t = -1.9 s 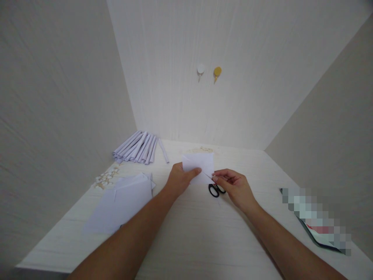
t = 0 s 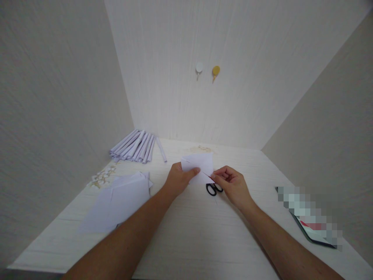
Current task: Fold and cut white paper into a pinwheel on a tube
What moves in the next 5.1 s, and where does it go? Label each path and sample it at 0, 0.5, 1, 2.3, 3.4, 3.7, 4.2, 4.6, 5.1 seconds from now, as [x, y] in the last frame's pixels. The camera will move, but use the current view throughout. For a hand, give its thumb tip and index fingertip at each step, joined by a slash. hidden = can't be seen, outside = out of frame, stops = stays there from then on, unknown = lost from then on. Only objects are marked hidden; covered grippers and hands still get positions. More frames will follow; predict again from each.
white paper square with diagonal cuts: [197, 167] [197, 168] [197, 168] [197, 168] [203, 176] [199, 172] [196, 167] stops
left hand: [200, 169]/[199, 168] [200, 169]/[198, 167] [200, 168]/[198, 166] [200, 169]/[198, 168] [205, 178]/[202, 173] [201, 168]/[192, 158] [199, 167]/[197, 166] stops
right hand: [210, 175]/[216, 177] [210, 175]/[215, 175] [209, 178]/[213, 175] [210, 176]/[214, 177] [215, 171]/[218, 168] [212, 175]/[215, 173] [214, 178]/[210, 172] [211, 177]/[211, 176] [210, 175]/[213, 177]

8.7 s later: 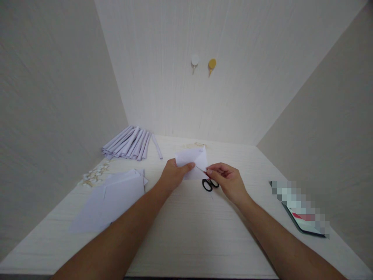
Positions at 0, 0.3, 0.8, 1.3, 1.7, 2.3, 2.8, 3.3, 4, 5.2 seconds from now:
white paper square with diagonal cuts: [192, 163] [192, 163] [192, 163] [192, 163] [192, 163] [193, 163] [193, 163] [194, 163] [189, 163] [147, 92]
black-handled scissors: [208, 183] [208, 183] [208, 183] [208, 183] [208, 183] [208, 183] [208, 183] [208, 183] [208, 183] [216, 159]
left hand: [197, 164]/[194, 160] [196, 163]/[194, 159] [196, 164]/[193, 161] [196, 164]/[194, 160] [196, 164]/[194, 161] [197, 164]/[194, 161] [197, 165]/[194, 161] [197, 165]/[195, 162] [194, 162]/[191, 163] [154, 80]/[150, 82]
right hand: [207, 171]/[208, 170] [207, 170]/[208, 170] [207, 170]/[213, 171] [206, 171]/[211, 170] [206, 171]/[210, 172] [206, 172]/[211, 172] [206, 172]/[212, 171] [205, 173]/[214, 170] [210, 171]/[213, 171] [211, 163]/[214, 169]

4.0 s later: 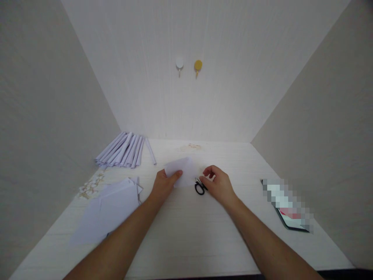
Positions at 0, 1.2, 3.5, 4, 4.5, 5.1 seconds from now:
white paper square with diagonal cuts: [180, 171] [110, 137] [142, 94] [141, 93] [152, 105] [183, 145]
black-handled scissors: [199, 184] [201, 170] [198, 139] [197, 139] [213, 129] [218, 130]
left hand: [183, 171]/[182, 170] [109, 135]/[116, 120] [151, 91]/[139, 87] [150, 90]/[142, 88] [159, 105]/[155, 107] [181, 147]/[185, 150]
right hand: [201, 177]/[204, 176] [194, 178]/[200, 181] [183, 148]/[202, 147] [183, 147]/[202, 147] [197, 135]/[206, 137] [201, 140]/[211, 133]

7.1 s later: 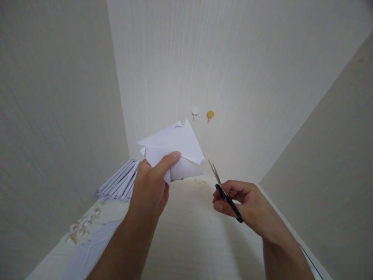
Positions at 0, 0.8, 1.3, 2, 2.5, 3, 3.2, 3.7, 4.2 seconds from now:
white paper square with diagonal cuts: [174, 150] [172, 150] [172, 151] [172, 150] [171, 151] [204, 192] [204, 191] [199, 171] [194, 168]
black-handled scissors: [223, 191] [218, 192] [218, 191] [218, 192] [224, 190] [257, 177] [251, 177] [251, 173] [244, 173]
left hand: [182, 151]/[174, 140] [181, 150]/[171, 138] [181, 150]/[172, 138] [180, 151]/[171, 140] [179, 152]/[174, 145] [202, 192]/[202, 196] [203, 192]/[201, 196] [202, 171]/[198, 164] [199, 166]/[195, 165]
right hand: [210, 207]/[214, 200] [205, 206]/[215, 205] [205, 205]/[216, 206] [206, 204]/[220, 206] [212, 200]/[221, 199] [226, 184]/[235, 179] [225, 184]/[232, 180] [224, 179]/[232, 176] [217, 180]/[226, 179]

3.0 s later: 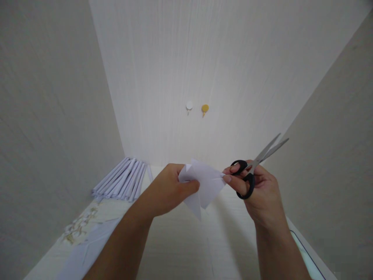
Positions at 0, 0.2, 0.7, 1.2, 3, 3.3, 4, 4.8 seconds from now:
white paper square with diagonal cuts: [201, 185] [201, 184] [195, 164] [190, 161] hidden [171, 148] [198, 181] [194, 166]
black-handled scissors: [253, 167] [247, 167] [247, 163] [240, 164] [216, 185] [216, 186] [259, 165] [243, 166]
left hand: [199, 185]/[199, 189] [200, 184]/[198, 188] [198, 164]/[194, 158] [195, 159]/[191, 159] unknown
right hand: [223, 175]/[231, 170] [221, 176]/[229, 172] [221, 171]/[228, 168] [214, 172]/[222, 171] [203, 199]/[219, 202] [203, 199]/[221, 203] [227, 173]/[234, 165] [216, 174]/[223, 173]

